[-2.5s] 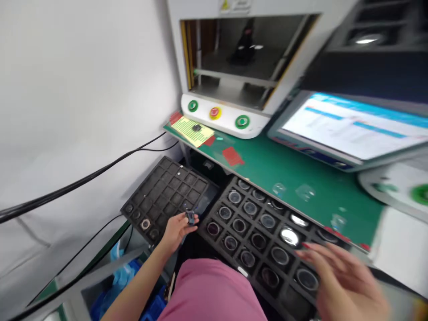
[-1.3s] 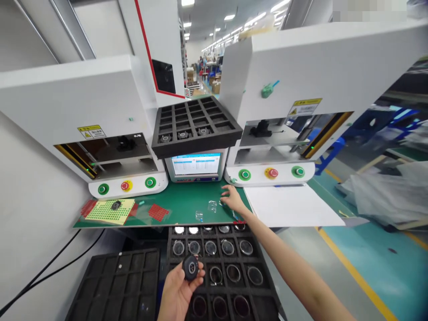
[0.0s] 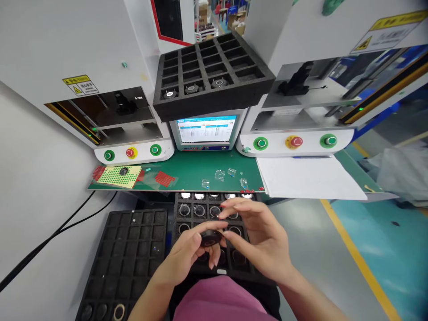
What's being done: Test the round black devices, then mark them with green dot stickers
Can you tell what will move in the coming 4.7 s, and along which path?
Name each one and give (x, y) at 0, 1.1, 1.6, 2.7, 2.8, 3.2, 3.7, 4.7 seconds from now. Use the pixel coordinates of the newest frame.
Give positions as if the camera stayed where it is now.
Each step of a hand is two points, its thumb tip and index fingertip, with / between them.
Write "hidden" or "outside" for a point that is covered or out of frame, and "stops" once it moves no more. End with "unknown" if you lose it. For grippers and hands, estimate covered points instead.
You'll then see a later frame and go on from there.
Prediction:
round black device: (210, 238) (219, 245) (220, 242) (214, 236) (213, 237) (221, 243) (230, 248) (224, 250)
left hand: (200, 232)/(227, 225) (216, 257)/(225, 217) (219, 254)/(226, 214) (216, 225)/(230, 231) (218, 228)/(230, 232) (226, 243)/(233, 231) (234, 246)/(241, 236) (236, 249)/(246, 247)
right hand: (225, 229)/(234, 212) (228, 244)/(235, 218) (228, 239)/(237, 218) (233, 228)/(232, 216) (228, 228)/(227, 216) (222, 233)/(224, 218) (227, 230)/(232, 231) (226, 231)/(226, 218)

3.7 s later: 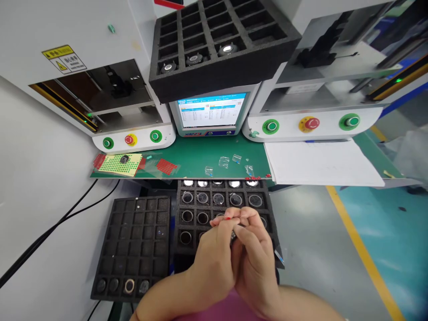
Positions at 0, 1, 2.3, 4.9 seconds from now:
round black device: (233, 235) (227, 237) (193, 168) (193, 168)
round black device: (144, 286) (144, 286) hidden (149, 242)
left hand: (239, 235)/(247, 225) (242, 240)/(253, 238) (257, 226)/(273, 235) (137, 241)/(143, 239)
right hand: (233, 220)/(237, 221) (231, 221)/(231, 208) (269, 225)/(318, 226) unknown

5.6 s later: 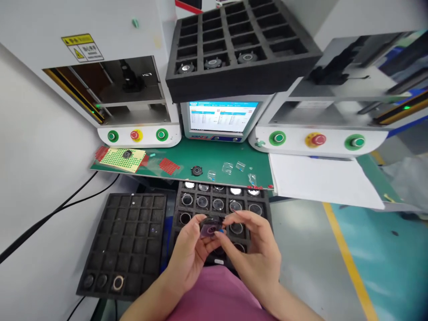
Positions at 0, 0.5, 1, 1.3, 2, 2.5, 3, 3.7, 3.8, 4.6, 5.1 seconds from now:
round black device: (211, 227) (196, 207) (193, 214) (205, 218) (215, 234) (222, 241) (222, 246) (218, 228) (217, 230) (238, 237) (236, 248)
clear protective film: (211, 231) (228, 167) (217, 160) stops
left hand: (199, 222)/(206, 218) (187, 204)/(194, 200) (198, 213)/(203, 207) (208, 220)/(212, 210) (230, 269)/(221, 218) (234, 273)/(220, 218) (235, 278)/(226, 222) (215, 224)/(226, 231) (219, 226)/(225, 234) (241, 240)/(251, 236) (232, 229)/(246, 251)
right hand: (223, 226)/(235, 213) (227, 168)/(235, 162) (213, 155)/(218, 149) (215, 209)/(223, 187) (232, 221)/(237, 204) (229, 253)/(233, 258) (228, 255)/(236, 259) (246, 218)/(240, 210) (241, 223)/(229, 212) (239, 228)/(237, 230) (236, 266)/(259, 230)

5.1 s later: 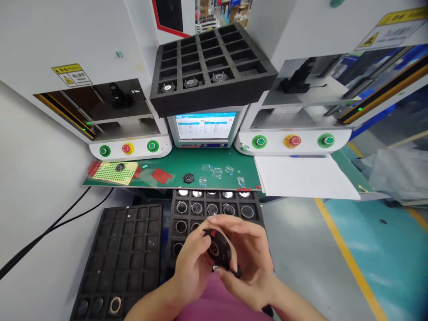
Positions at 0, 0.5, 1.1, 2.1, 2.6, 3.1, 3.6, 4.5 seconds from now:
round black device: (189, 178) (189, 178) (189, 178) (186, 179) (188, 178) (188, 170) (187, 172) (181, 159)
round black device: (217, 248) (223, 267) (215, 255) hidden hidden hidden (251, 215) (245, 155)
left hand: (213, 231)/(226, 250) (213, 238)/(235, 264) (212, 229)/(228, 254) (187, 182)/(185, 177) (191, 179)/(187, 175) (185, 173)/(185, 170) (188, 174)/(186, 171) (181, 157)/(182, 156)
right hand: (220, 266)/(234, 229) (225, 295)/(253, 257) (215, 283)/(241, 253) unknown

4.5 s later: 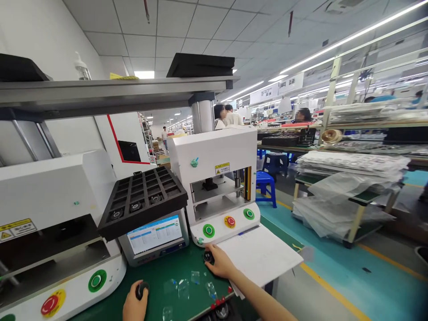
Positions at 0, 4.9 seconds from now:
round black device: (141, 290) (146, 303)
round black device: (209, 256) (215, 265)
right hand: (202, 259)/(202, 251) (201, 263)/(203, 259)

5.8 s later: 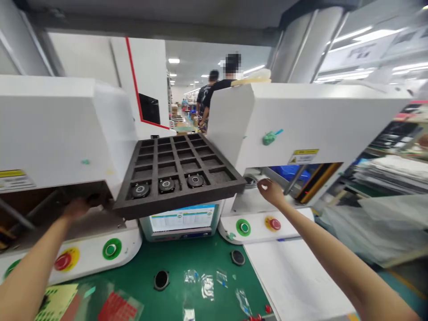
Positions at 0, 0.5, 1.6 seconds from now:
round black device: (161, 280) (161, 280) (164, 269)
round black device: (94, 200) hidden (127, 310)
round black device: (250, 181) (247, 178) (285, 283)
right hand: (255, 181)/(257, 180) (247, 172)/(247, 171) (234, 264)/(234, 254)

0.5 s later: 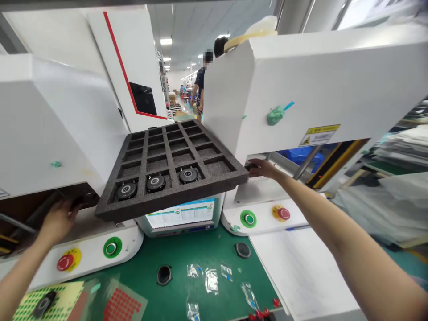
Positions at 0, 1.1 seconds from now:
round black device: (250, 166) (295, 278)
right hand: (250, 160)/(250, 158) (239, 259)/(239, 248)

